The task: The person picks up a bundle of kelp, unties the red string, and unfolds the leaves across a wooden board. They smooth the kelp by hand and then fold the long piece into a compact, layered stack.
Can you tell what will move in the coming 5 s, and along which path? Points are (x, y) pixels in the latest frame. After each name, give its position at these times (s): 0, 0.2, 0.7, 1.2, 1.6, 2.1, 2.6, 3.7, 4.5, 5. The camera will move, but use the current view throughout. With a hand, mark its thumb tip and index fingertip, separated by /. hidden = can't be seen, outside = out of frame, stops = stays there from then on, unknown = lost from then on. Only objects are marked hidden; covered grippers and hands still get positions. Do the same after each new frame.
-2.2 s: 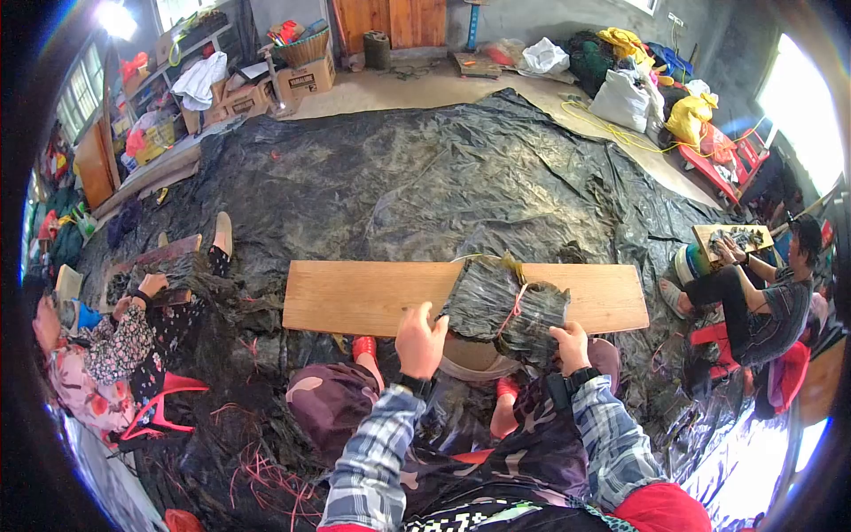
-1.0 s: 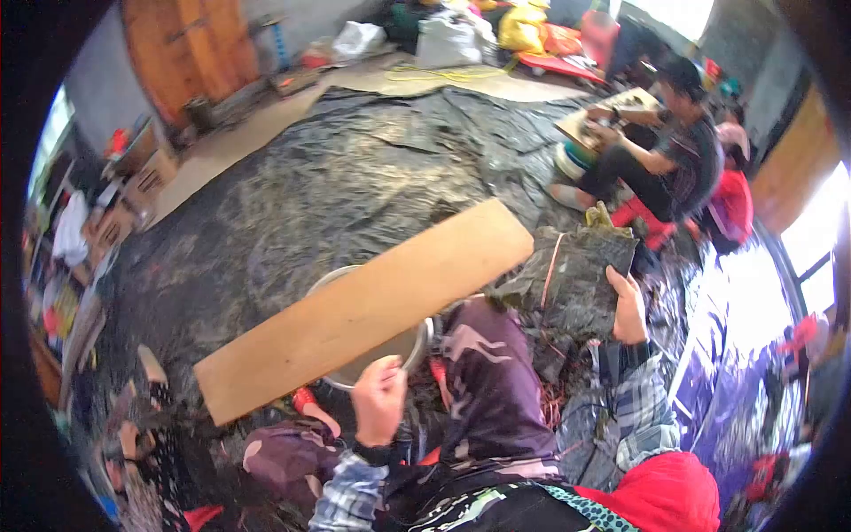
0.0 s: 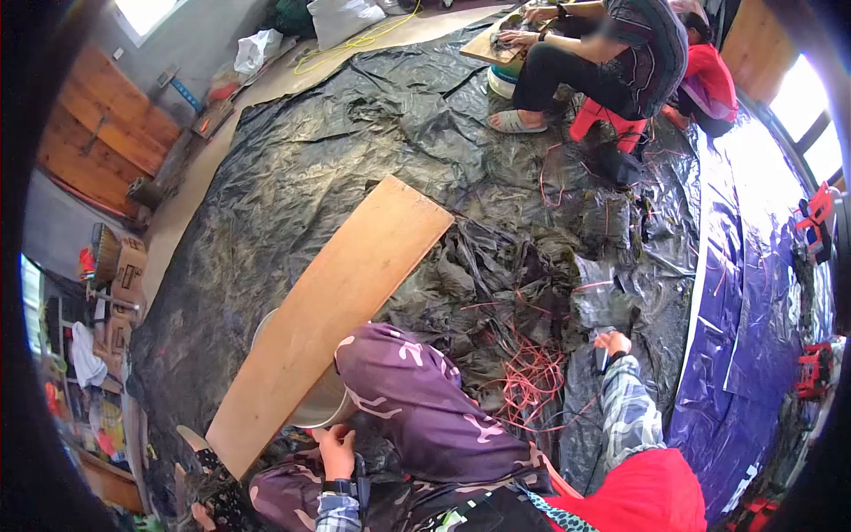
long olive-green kelp leaf: hidden hidden hidden (407, 338) (435, 299) (467, 173) (316, 127) (276, 389) (288, 390) (282, 393)
left hand: (346, 433)/(342, 431) (350, 437)/(346, 435) (357, 441)/(352, 437) (354, 441)/(352, 437) (357, 443)/(357, 442) (349, 445)/(348, 440) (338, 444)/(338, 441) (289, 445)/(306, 436) (323, 449)/(325, 452) (307, 443)/(310, 437)
right hand: (616, 333)/(606, 324) (578, 338)/(575, 338) (493, 322)/(495, 314) (416, 341)/(413, 330) (457, 290)/(450, 284) (490, 136)/(484, 119) (272, 41)/(270, 8) (339, 435)/(329, 426) (339, 422)/(342, 422) (331, 418)/(331, 416)

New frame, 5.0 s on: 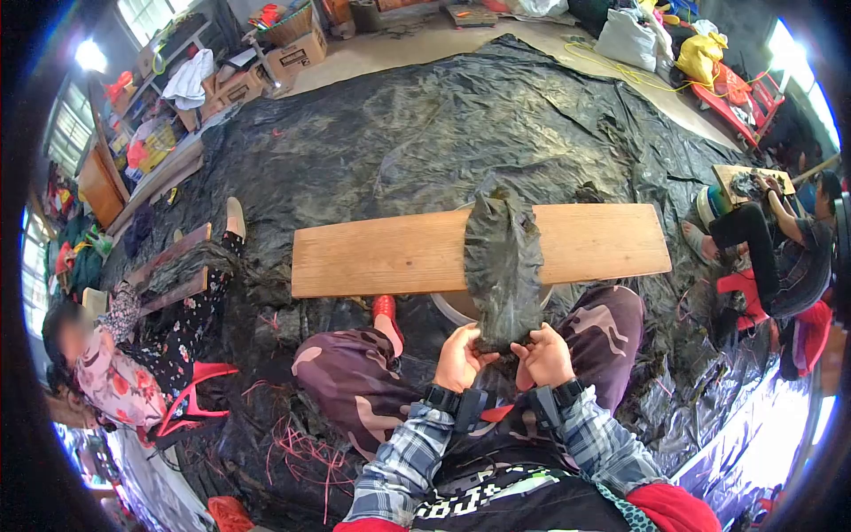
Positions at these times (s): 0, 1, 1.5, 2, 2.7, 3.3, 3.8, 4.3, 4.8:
right hand: (534, 325)/(536, 323) (533, 342)/(539, 332) (533, 331)/(527, 327) (536, 343)/(538, 334) (540, 331)/(531, 327) (538, 345)/(542, 333) (545, 326)/(532, 326) (541, 340)/(541, 332) (544, 344)/(542, 333)

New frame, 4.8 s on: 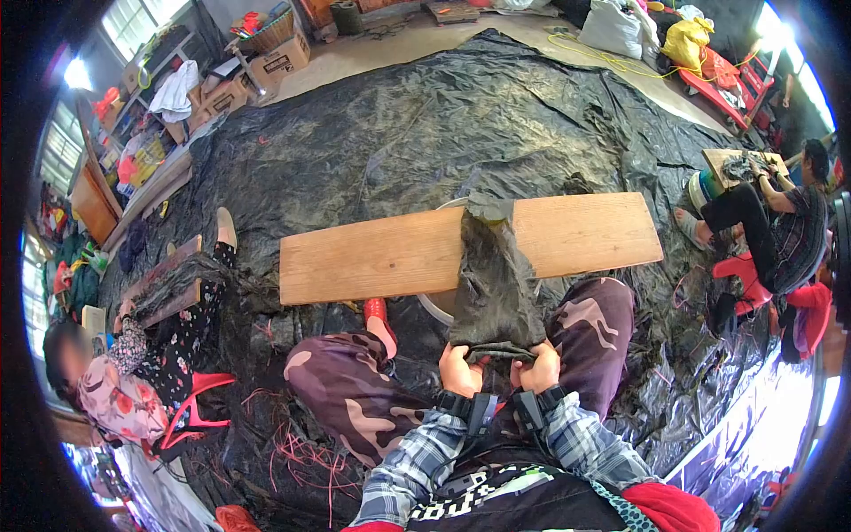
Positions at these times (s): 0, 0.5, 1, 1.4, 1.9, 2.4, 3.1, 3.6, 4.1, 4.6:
left hand: (462, 341)/(465, 331) (464, 328)/(471, 324) (464, 337)/(466, 324) (463, 317)/(479, 314) (468, 329)/(474, 322) (462, 332)/(467, 323) (461, 325)/(470, 322) (459, 327)/(467, 319) (465, 323)/(474, 321) (462, 329)/(465, 319)
right hand: (533, 341)/(530, 329) (541, 327)/(531, 328) (530, 341)/(536, 327) (555, 319)/(534, 315) (542, 328)/(538, 326) (540, 337)/(539, 323) (539, 333)/(542, 323) (547, 327)/(533, 320) (542, 330)/(543, 321) (535, 344)/(536, 330)

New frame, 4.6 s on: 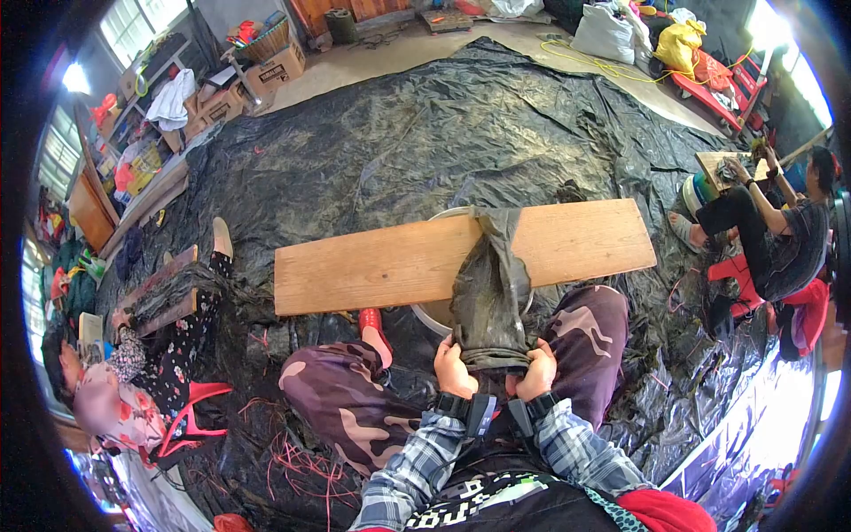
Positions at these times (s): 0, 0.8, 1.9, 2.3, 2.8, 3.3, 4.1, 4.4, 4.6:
left hand: (455, 339)/(458, 328) (471, 332)/(490, 331) (462, 332)/(471, 332) (463, 338)/(458, 333) (460, 352)/(462, 348) (472, 329)/(495, 335) (469, 344)/(474, 334) (477, 336)/(487, 335) (462, 337)/(466, 336)
right hand: (528, 352)/(529, 338) (526, 343)/(529, 337) (530, 348)/(537, 339) (545, 331)/(525, 332) (529, 351)/(540, 340) (537, 330)/(520, 325) (534, 348)/(529, 345) (530, 336)/(527, 336) (535, 338)/(539, 343)

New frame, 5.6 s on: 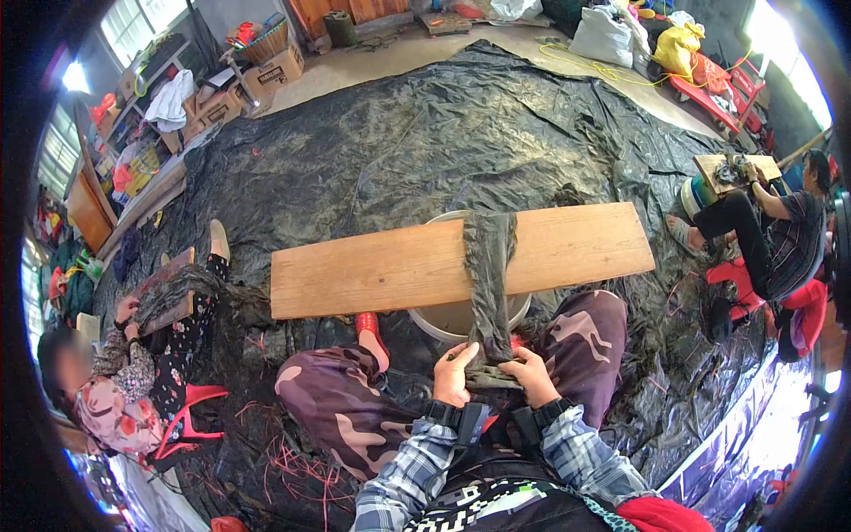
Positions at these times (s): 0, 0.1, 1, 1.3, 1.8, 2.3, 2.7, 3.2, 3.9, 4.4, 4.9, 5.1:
long olive-green kelp leaf: (491, 303) (492, 303) (492, 257) (482, 164) (476, 220) (479, 289) stops
left hand: (474, 344)/(474, 345) (475, 346)/(476, 346) (461, 243)/(467, 247) (427, 142)/(433, 147) (420, 194)/(426, 196) (436, 340)/(441, 343) (439, 341)/(440, 344) (452, 335)/(457, 337) (445, 348)/(448, 343) (448, 339)/(456, 343) (442, 343)/(446, 347) (441, 341)/(446, 343)
right hand: (500, 366)/(501, 358) (506, 359)/(505, 357) (518, 243)/(511, 240) (502, 187)/(518, 144) (525, 198)/(512, 195) (519, 338)/(515, 330) (519, 346)/(517, 334) (524, 333)/(519, 336) (529, 342)/(523, 336) (520, 342)/(522, 343) (529, 347)/(527, 338) (538, 332)/(515, 331)

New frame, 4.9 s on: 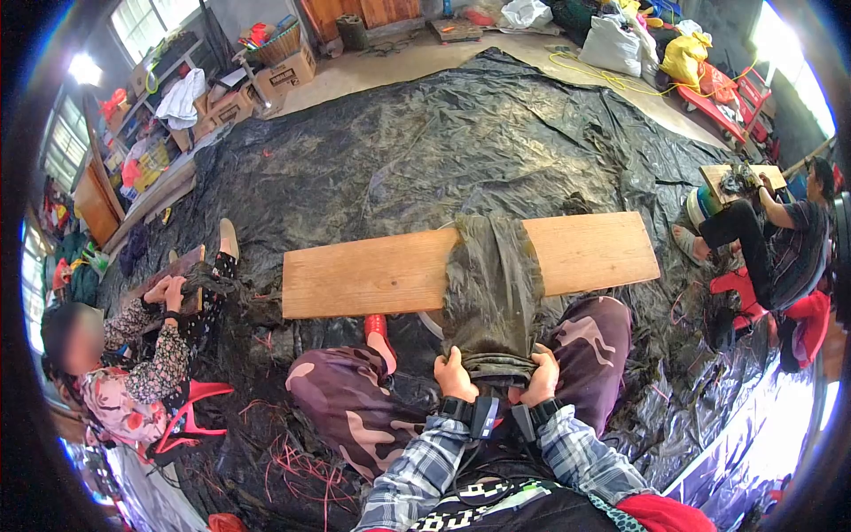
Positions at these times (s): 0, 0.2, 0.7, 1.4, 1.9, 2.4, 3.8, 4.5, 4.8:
left hand: (451, 346)/(455, 349) (451, 344)/(455, 346) (445, 345)/(450, 345) (462, 337)/(466, 336) (452, 346)/(455, 342) (466, 339)/(475, 341) (449, 342)/(452, 346) (467, 342)/(470, 347) (464, 345)/(460, 349)
right hand: (536, 351)/(534, 342) (546, 336)/(523, 335) (531, 351)/(538, 349) (536, 341)/(520, 340) (533, 354)/(538, 346) (544, 338)/(523, 337) (533, 354)/(534, 344) (538, 344)/(538, 341) (534, 353)/(538, 347)

